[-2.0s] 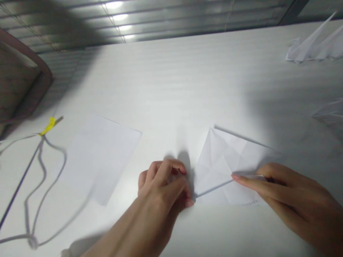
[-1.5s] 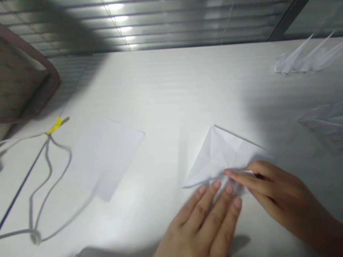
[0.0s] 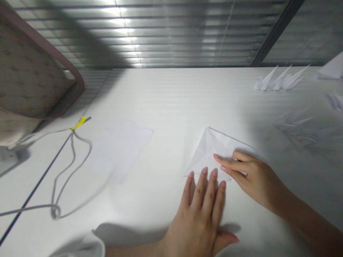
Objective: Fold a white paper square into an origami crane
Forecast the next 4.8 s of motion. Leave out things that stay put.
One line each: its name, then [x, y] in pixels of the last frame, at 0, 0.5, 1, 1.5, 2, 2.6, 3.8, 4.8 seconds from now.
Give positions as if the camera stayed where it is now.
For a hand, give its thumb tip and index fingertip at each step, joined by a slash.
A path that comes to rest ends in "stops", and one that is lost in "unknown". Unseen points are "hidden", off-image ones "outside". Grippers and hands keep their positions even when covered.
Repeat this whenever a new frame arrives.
left hand: [240, 240]/[224, 184] [240, 240]/[226, 185] [239, 240]/[226, 186] [237, 237]/[226, 186] [235, 238]/[225, 188] [227, 226]/[226, 187] [219, 222]/[204, 177] [237, 221]/[215, 176]

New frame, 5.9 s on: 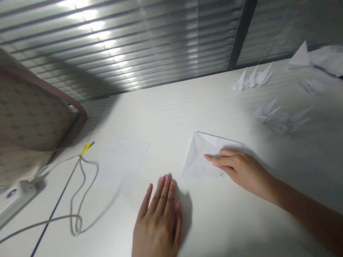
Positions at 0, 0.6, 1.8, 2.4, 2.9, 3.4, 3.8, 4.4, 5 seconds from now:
creased white origami paper: [208, 155] [202, 151] [192, 145] [190, 148] [190, 150] stops
left hand: [176, 207]/[177, 185] [197, 188]/[197, 157] [188, 173]/[195, 169] [183, 160]/[177, 172] [183, 161]/[175, 174] [182, 161]/[175, 174] [189, 169]/[199, 159] [190, 172]/[203, 161] [191, 179]/[200, 159]
right hand: [217, 163]/[205, 158] [216, 160]/[209, 150] [220, 165]/[219, 162] [213, 157]/[215, 160] [213, 156]/[220, 162] [213, 156]/[222, 162] [213, 157]/[221, 161] [212, 157]/[218, 157] [211, 155]/[220, 156]

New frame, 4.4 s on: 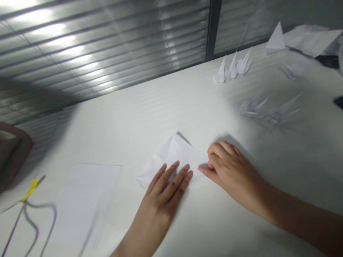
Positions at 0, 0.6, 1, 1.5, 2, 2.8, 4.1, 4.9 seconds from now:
creased white origami paper: [174, 164] [173, 165] [173, 164] [174, 163] [175, 164] [174, 165] [190, 158] [190, 171]
left hand: [179, 194]/[193, 176] [182, 202]/[189, 175] [185, 198]/[190, 173] [184, 198]/[190, 173] [185, 199]/[190, 173] [185, 200]/[191, 173] [170, 200]/[180, 188] [173, 194]/[186, 179]
right hand: [203, 167]/[210, 167] [201, 165]/[211, 165] [203, 162]/[214, 162] [216, 151]/[216, 151] [217, 160]/[207, 153] [204, 205]/[190, 185] [218, 173]/[210, 166] [218, 196]/[207, 195]

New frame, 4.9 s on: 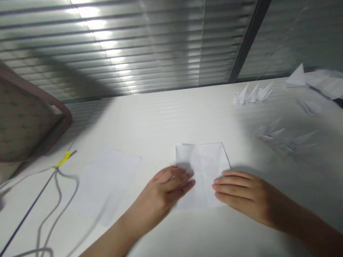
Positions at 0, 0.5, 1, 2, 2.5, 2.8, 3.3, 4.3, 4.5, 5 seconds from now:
creased white origami paper: [203, 176] [211, 171] [210, 171] [209, 172] stops
left hand: [183, 193]/[198, 182] [200, 204]/[202, 200] [196, 192]/[190, 198] [221, 241]/[227, 210] [220, 242]/[229, 212] outside/[230, 213] [207, 215]/[206, 185] [191, 198]/[187, 207] [190, 198]/[185, 208] [183, 199]/[177, 208]
right hand: [227, 204]/[216, 201] [218, 184]/[219, 188] [219, 177]/[222, 181] [219, 178]/[222, 180] [218, 179]/[222, 179] stops

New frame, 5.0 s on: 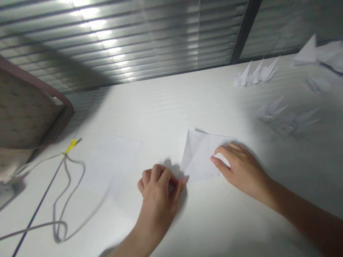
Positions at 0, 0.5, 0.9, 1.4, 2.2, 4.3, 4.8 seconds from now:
left hand: [181, 179]/[176, 186] [166, 181]/[170, 179] [211, 235]/[220, 200] [228, 252]/[216, 186] [219, 234]/[214, 188] [204, 230]/[210, 195] [213, 222]/[213, 178]

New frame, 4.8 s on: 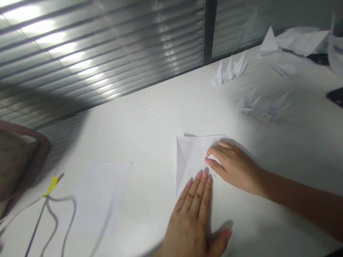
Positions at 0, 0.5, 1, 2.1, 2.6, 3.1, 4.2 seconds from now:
creased white origami paper: [197, 161] [195, 159] [192, 174] [181, 163] [180, 167] stops
left hand: [222, 229]/[212, 182] [208, 224]/[201, 187] [182, 225]/[170, 189] [185, 200]/[192, 193] [172, 179]/[170, 193] [172, 181]/[169, 198] [174, 183]/[175, 186]
right hand: [208, 159]/[209, 161] [206, 159]/[208, 161] [204, 170]/[206, 170] [213, 162]/[216, 168] [211, 163]/[214, 167] [213, 163]/[218, 167] [213, 163]/[219, 166]

